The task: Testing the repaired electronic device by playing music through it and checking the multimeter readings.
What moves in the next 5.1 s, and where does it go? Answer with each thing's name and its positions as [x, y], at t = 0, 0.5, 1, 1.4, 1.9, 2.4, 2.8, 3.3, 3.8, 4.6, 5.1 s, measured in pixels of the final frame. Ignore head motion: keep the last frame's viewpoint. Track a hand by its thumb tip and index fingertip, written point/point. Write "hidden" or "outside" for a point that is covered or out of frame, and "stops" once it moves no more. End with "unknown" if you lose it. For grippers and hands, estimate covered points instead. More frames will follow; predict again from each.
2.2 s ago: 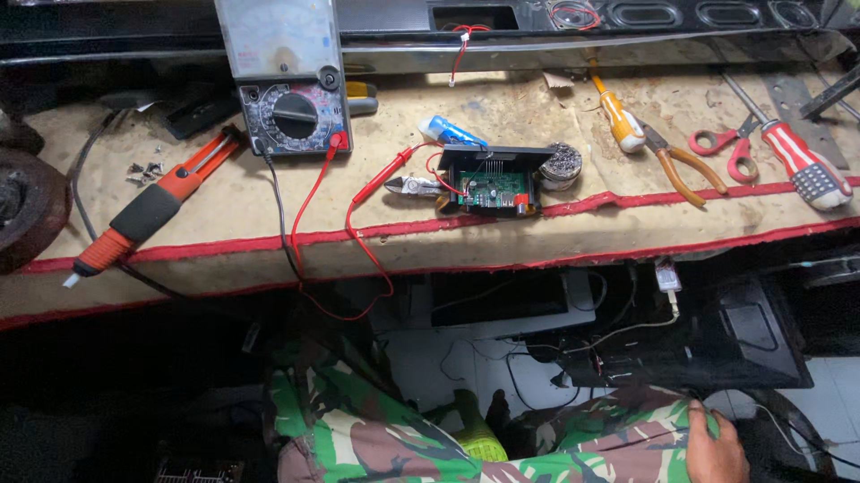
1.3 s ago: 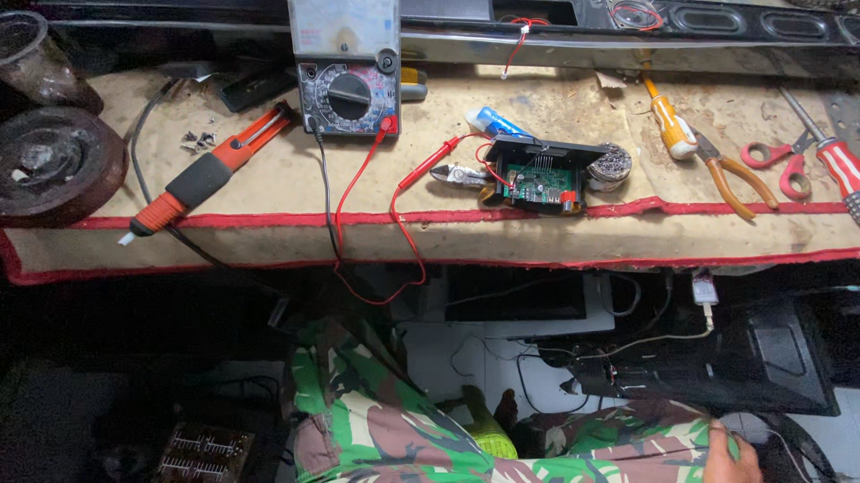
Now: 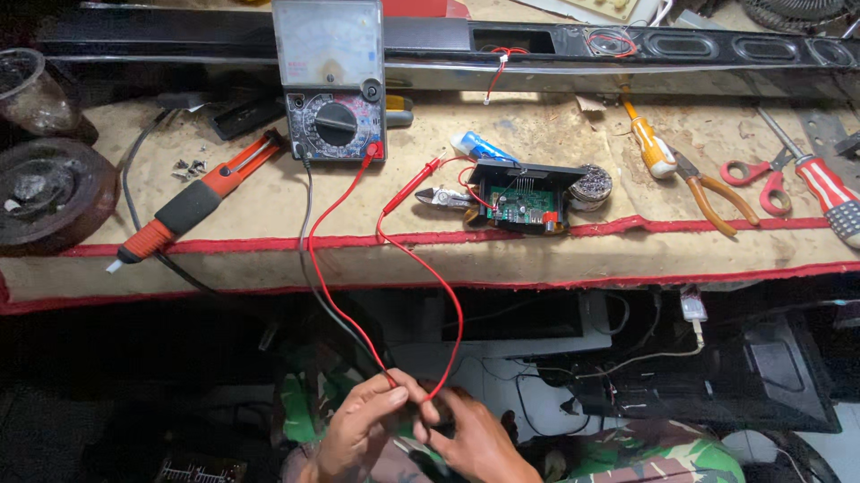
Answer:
red multimeter probe with lead: [410, 188] [414, 189] [411, 197] [409, 241] [404, 290] [435, 368] [489, 397] [630, 311] [609, 237] [606, 227] [604, 229]
black multimeter probe with lead: hidden hidden hidden [390, 334] [380, 382] [427, 391] [470, 419] [414, 274] [432, 234] [395, 186] [405, 184]
left hand: [403, 392]/[417, 401] [310, 428]/[299, 457] [306, 415]/[316, 458] [292, 357]/[273, 338] [407, 397]/[376, 337] [416, 433]/[438, 415] [460, 439]/[507, 426] [429, 282]/[451, 234] [470, 233]/[477, 212] [437, 193]/[434, 175] [445, 185]/[455, 164]
right hand: [417, 423]/[422, 398] [445, 368]/[448, 358] [402, 348]/[375, 329] [393, 415]/[387, 390] [362, 469]/[359, 438] [449, 406]/[452, 389] [490, 385]/[480, 357] [597, 282]/[605, 275] [570, 220]/[582, 206] [560, 205]/[567, 203] [559, 209]/[568, 207]

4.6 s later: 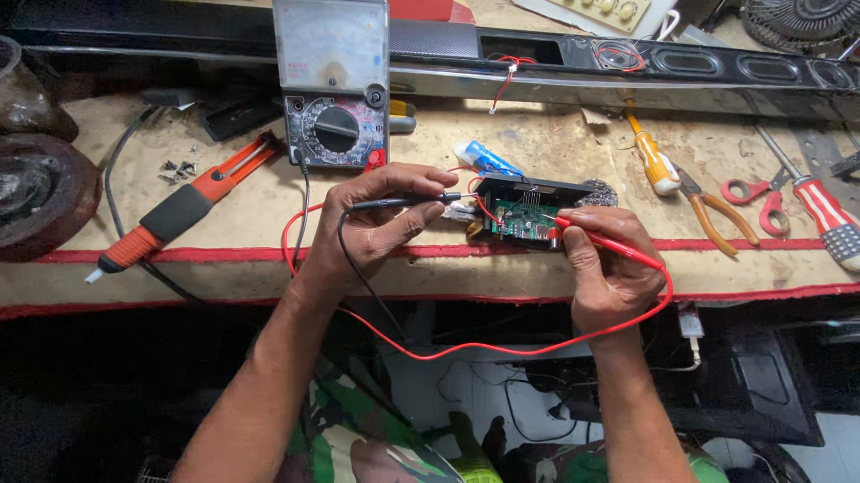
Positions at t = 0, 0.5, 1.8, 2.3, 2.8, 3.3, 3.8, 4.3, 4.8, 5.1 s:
red multimeter probe with lead: [609, 243] [608, 245] [615, 245] [614, 245] [608, 235] [598, 230] [607, 267] [547, 349] [575, 382] [523, 378]
black multimeter probe with lead: [400, 201] [411, 200] [413, 203] [410, 204] [411, 203] [410, 203] [407, 217] [448, 278] [499, 352] [535, 326]
left hand: [444, 209]/[441, 191] [453, 203]/[464, 180] [457, 205]/[466, 187] [458, 206]/[466, 187] [456, 206]/[465, 188] [452, 206]/[461, 189] [452, 229]/[456, 193] [465, 340]/[510, 334] [472, 368]/[504, 332] [517, 382]/[548, 353]
right hand: [569, 224]/[576, 222] [568, 228]/[576, 226] [576, 229]/[585, 224] [577, 229]/[588, 220] [571, 218]/[587, 208] [560, 216]/[576, 209] [569, 241]/[587, 234] [513, 342]/[495, 295] [532, 340]/[531, 315] [506, 361]/[514, 319]

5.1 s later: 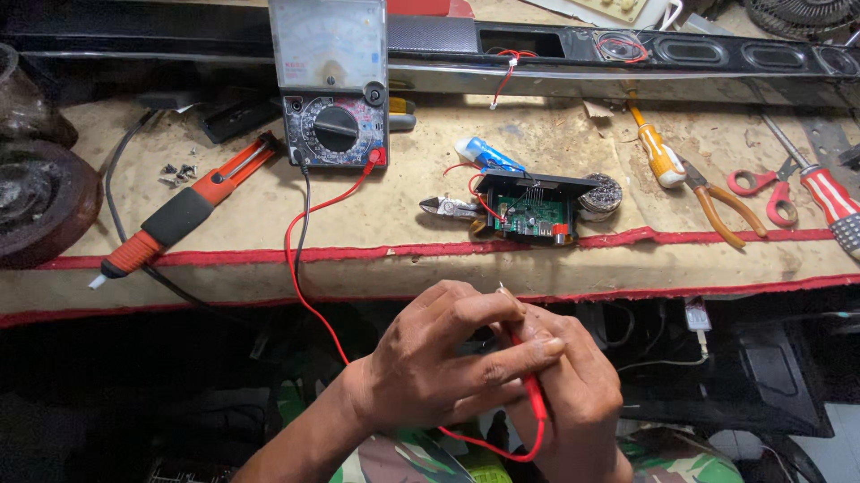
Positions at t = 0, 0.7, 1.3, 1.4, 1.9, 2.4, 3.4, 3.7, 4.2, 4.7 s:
red multimeter probe with lead: [528, 376] [397, 183] [405, 188] [407, 190] [409, 193] stops
black multimeter probe with lead: [539, 323] [609, 270] [618, 233] [619, 232] [622, 229] [617, 227] [607, 226] stops
left hand: [522, 380]/[552, 351] [413, 186]/[433, 171] [421, 183]/[444, 161] [423, 188]/[443, 152] [434, 193]/[458, 176] [439, 195]/[464, 176] stops
right hand: [510, 358]/[517, 316] [601, 249]/[643, 213] [576, 215]/[588, 193] [577, 215]/[587, 194] [578, 211]/[587, 196] [574, 215]/[583, 198] [559, 214]/[572, 199] stops

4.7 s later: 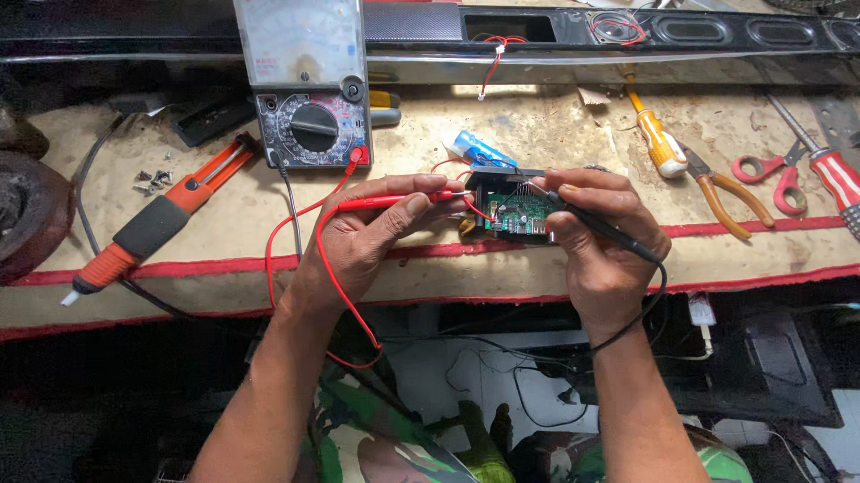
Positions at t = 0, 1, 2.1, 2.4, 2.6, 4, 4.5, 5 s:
red multimeter probe with lead: [392, 201] [392, 201] [392, 202] [388, 201] [377, 207] [425, 313] [400, 242] [395, 220]
black multimeter probe with lead: [603, 228] [599, 224] [600, 224] [614, 234] [614, 282] [568, 355] [600, 324] [630, 259]
left hand: [423, 199]/[448, 182] [423, 201]/[448, 184] [423, 201]/[448, 185] [419, 200]/[442, 182] [403, 200]/[423, 169] [462, 313]/[452, 290] [431, 238]/[432, 223] [427, 212]/[429, 198]
right hand: [553, 215]/[566, 196] [549, 210]/[561, 198] [549, 208]/[562, 199] [573, 217]/[579, 199] [568, 235]/[577, 233] [528, 329]/[535, 317] [564, 305]/[572, 287] [592, 240]/[590, 235]

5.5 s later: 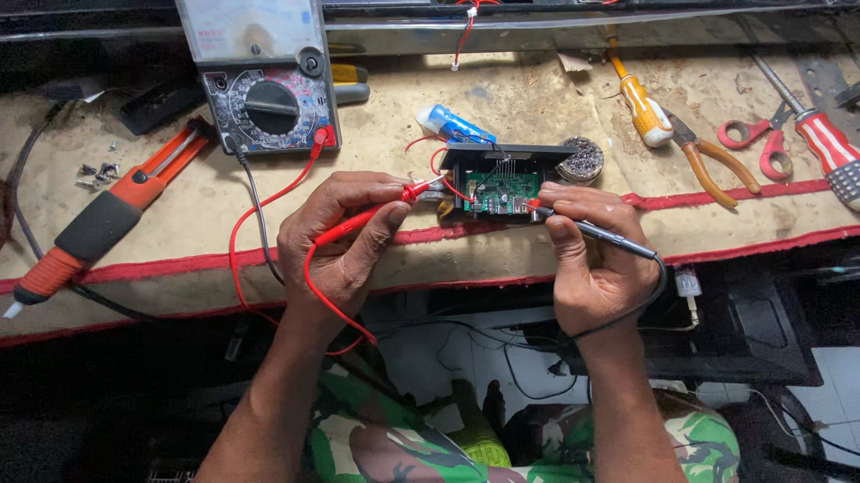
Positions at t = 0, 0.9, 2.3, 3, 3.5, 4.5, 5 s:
red multimeter probe with lead: [365, 216] [438, 250] [373, 220] stops
black multimeter probe with lead: [598, 232] [593, 235] [589, 235] [576, 233] stops
left hand: [399, 206]/[399, 195] [468, 247]/[461, 229] [407, 205]/[403, 199] [404, 207]/[399, 199] [402, 206]/[398, 200] [393, 206]/[391, 197] [400, 209]/[391, 194]
right hand: [559, 216]/[560, 212] [554, 216]/[552, 214] [545, 215]/[550, 214] [523, 219]/[536, 208] stops

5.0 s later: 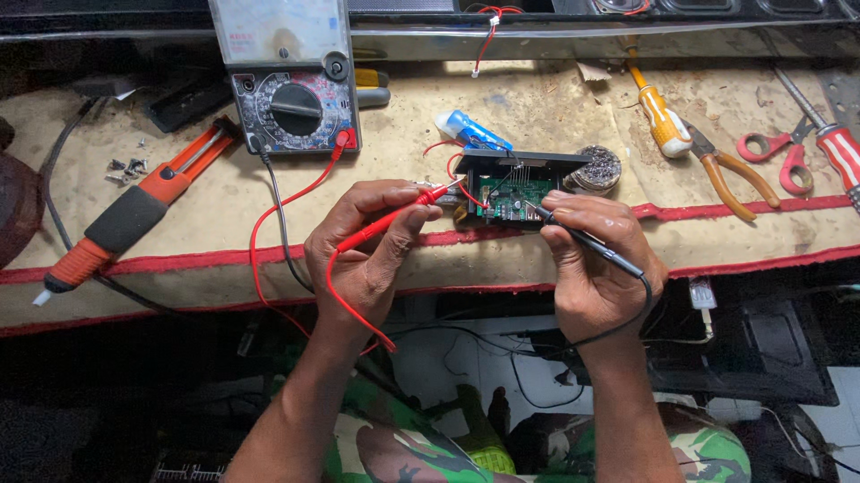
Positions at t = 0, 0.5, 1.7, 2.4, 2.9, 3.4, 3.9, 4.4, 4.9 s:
red multimeter probe with lead: [387, 221] [380, 208] [384, 200] stops
black multimeter probe with lead: [594, 246] [588, 245] [562, 264] [588, 258] [582, 247] [578, 236] stops
left hand: [419, 211]/[410, 196] [419, 197]/[414, 180] [402, 193]/[413, 173] [412, 194]/[418, 184] stops
right hand: [542, 222]/[554, 218] [539, 222]/[550, 218] [541, 249]/[533, 223] [562, 245]/[554, 208] [545, 233]/[546, 224] [539, 221]/[542, 219] stops

